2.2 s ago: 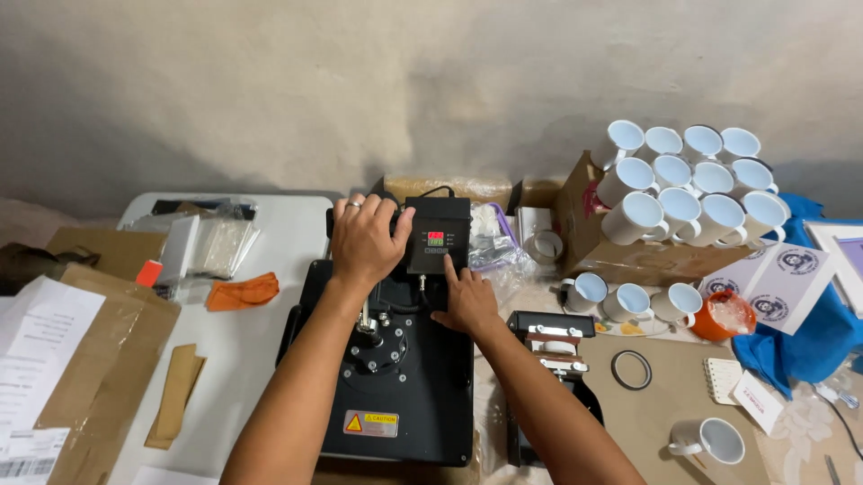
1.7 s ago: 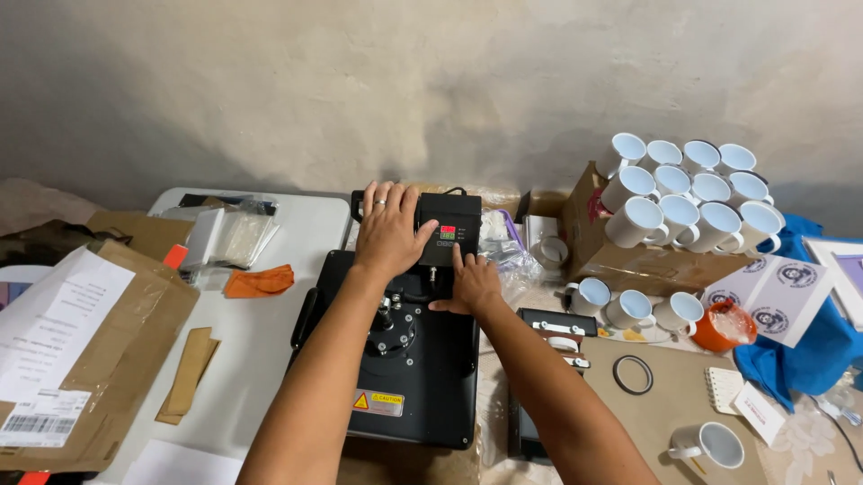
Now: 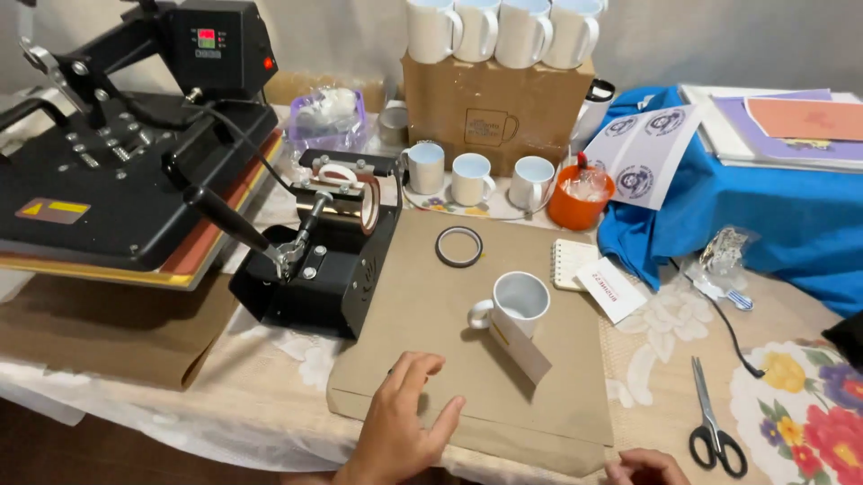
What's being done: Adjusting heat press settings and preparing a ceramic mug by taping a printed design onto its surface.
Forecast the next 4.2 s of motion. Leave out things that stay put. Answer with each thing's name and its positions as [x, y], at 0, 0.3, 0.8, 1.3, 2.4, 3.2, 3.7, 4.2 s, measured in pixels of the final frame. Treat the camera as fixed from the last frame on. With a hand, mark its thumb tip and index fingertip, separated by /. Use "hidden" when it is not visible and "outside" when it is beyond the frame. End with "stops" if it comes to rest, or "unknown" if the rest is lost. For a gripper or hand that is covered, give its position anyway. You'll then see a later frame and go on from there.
left hand: [459, 399]/[446, 362] [486, 316]/[466, 271] [492, 318]/[489, 270] [497, 334]/[490, 275] [526, 341]/[518, 273] [518, 338]/[511, 271] [489, 304]/[483, 266] [316, 195]/[317, 189]
right hand: [602, 457]/[615, 448] [559, 401]/[591, 355] [538, 371]/[566, 313] [554, 365]/[586, 312] [532, 348]/[551, 320] [543, 334]/[557, 296] [538, 338]/[554, 289] [533, 341]/[553, 290]

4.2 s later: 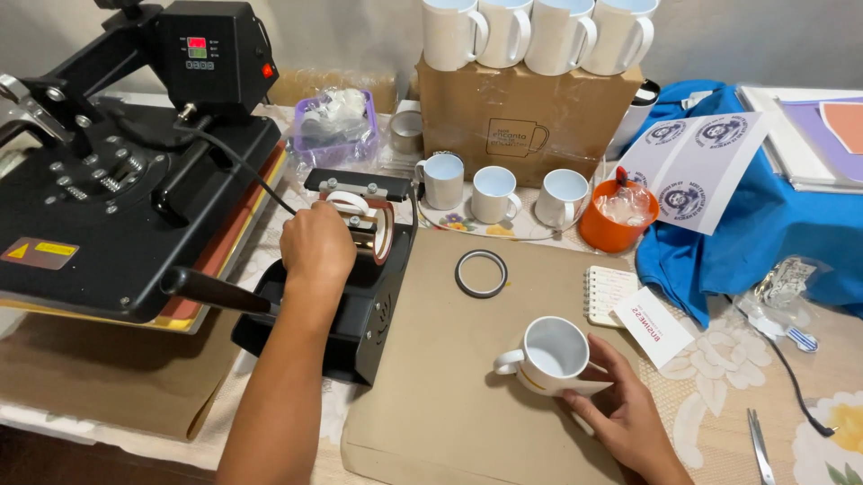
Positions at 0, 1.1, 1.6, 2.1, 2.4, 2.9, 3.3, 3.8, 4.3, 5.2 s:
black mug press lever: [213, 292] [213, 292] [213, 292] [213, 292] [213, 292] [213, 292] [213, 292] [213, 292] [224, 294] [253, 246]
left hand: [321, 231]/[323, 222] [337, 238]/[317, 219] [339, 233]/[318, 217] [339, 235]/[319, 218] [341, 235]/[318, 221] [331, 235]/[321, 220] [339, 235]/[321, 222] [344, 238]/[324, 222] [176, 282]/[211, 258] [243, 197]/[255, 232]

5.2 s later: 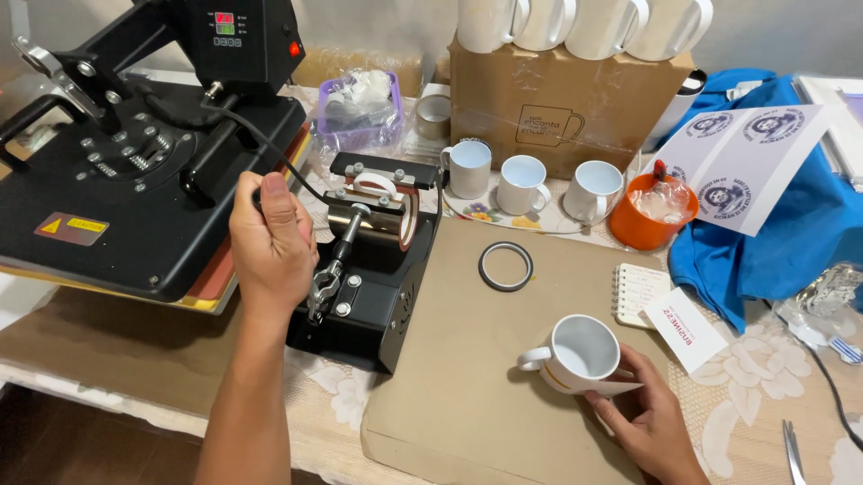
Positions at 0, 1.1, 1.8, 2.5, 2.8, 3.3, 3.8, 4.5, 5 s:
black mug press lever: [279, 229] [246, 281] [246, 281] [246, 281] [246, 281] [260, 259] [295, 208] [253, 266] [251, 268]
left hand: [273, 179]/[283, 215] [370, 212]/[340, 220] [360, 210]/[320, 234] [375, 219]/[344, 237] [352, 212]/[351, 242] [243, 229]/[251, 227] [296, 168]/[295, 185] [147, 242]/[239, 227] [376, 221]/[345, 228]
right hand: [590, 398]/[608, 343] [592, 417]/[630, 343] [590, 417]/[624, 342] [588, 417]/[621, 344] [587, 416]/[620, 342] [588, 418]/[618, 345] stops

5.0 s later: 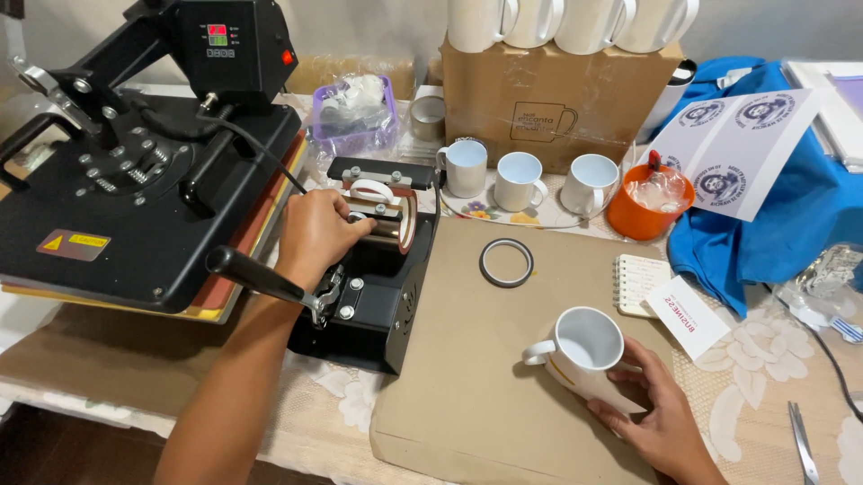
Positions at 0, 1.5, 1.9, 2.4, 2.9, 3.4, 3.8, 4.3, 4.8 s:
black mug press lever: [254, 275] [254, 275] [268, 251] [317, 208] [333, 202] [333, 206] [330, 214] stops
left hand: [374, 222]/[344, 231] [266, 224]/[285, 213] [248, 222]/[275, 230] [321, 165]/[323, 192] [345, 164]/[340, 197] [342, 164]/[335, 197] [299, 157]/[338, 200] [367, 209]/[345, 229] [371, 217]/[338, 226]
right hand: [591, 406]/[614, 337] [590, 406]/[614, 338] [592, 408]/[618, 337] [596, 410]/[623, 339] [597, 408]/[623, 336] [598, 412]/[628, 334] [598, 414]/[632, 335] [595, 416]/[628, 334] [591, 418]/[622, 334]

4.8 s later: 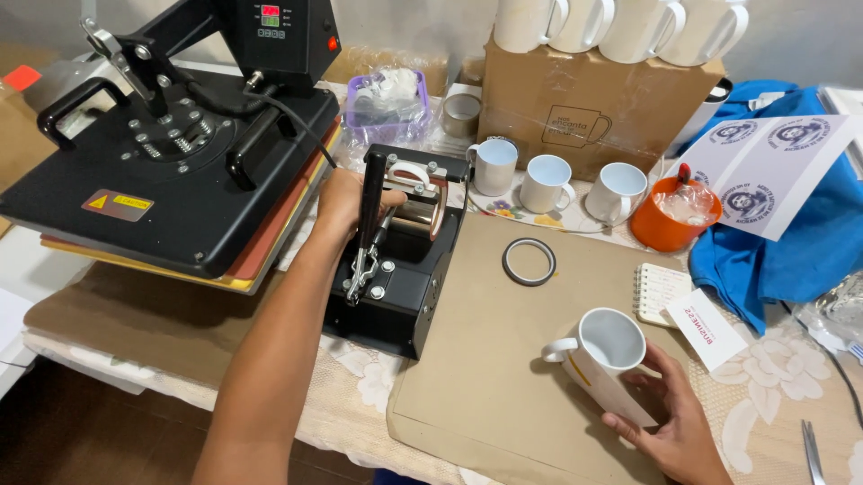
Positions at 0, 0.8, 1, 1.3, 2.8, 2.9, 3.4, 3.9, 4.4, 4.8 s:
black mug press lever: [372, 194] [372, 194] [372, 194] [372, 194] [288, 264] [289, 259] [345, 181] [361, 173] [373, 172] [369, 199]
left hand: [405, 203]/[374, 208] [411, 203]/[368, 200] [410, 201]/[384, 203] [409, 202]/[383, 204] [266, 233]/[298, 250] [260, 230]/[300, 244] [344, 130]/[353, 171] [366, 118]/[373, 165] [391, 131]/[379, 156] [534, 346]/[522, 307]

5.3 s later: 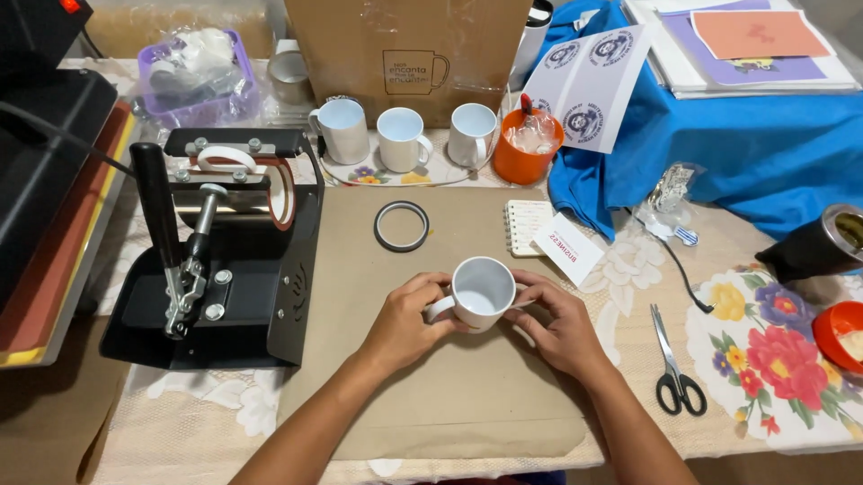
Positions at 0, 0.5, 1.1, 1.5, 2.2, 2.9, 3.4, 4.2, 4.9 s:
white mug with taped printed design: [481, 295] [484, 297] [489, 330] [478, 325] [466, 330] stops
roll of heat-resistant tape: [401, 226] [401, 226] [401, 226] [401, 226] [401, 226] [425, 198] [437, 238] [416, 279] [444, 286]
left hand: [465, 324]/[443, 313] [473, 327]/[433, 316] [477, 349]/[441, 337] [455, 334]/[433, 307] [412, 259]/[409, 255] [421, 233]/[424, 230] [450, 282]/[447, 245] [399, 252]/[411, 249] [437, 255]/[447, 259]
right hand: [504, 313]/[514, 307] [516, 301]/[522, 290] [475, 365]/[510, 313] [462, 369]/[501, 314] [512, 324]/[536, 275] [463, 226]/[460, 203] [494, 243]/[490, 245] [660, 398]/[698, 383] unknown

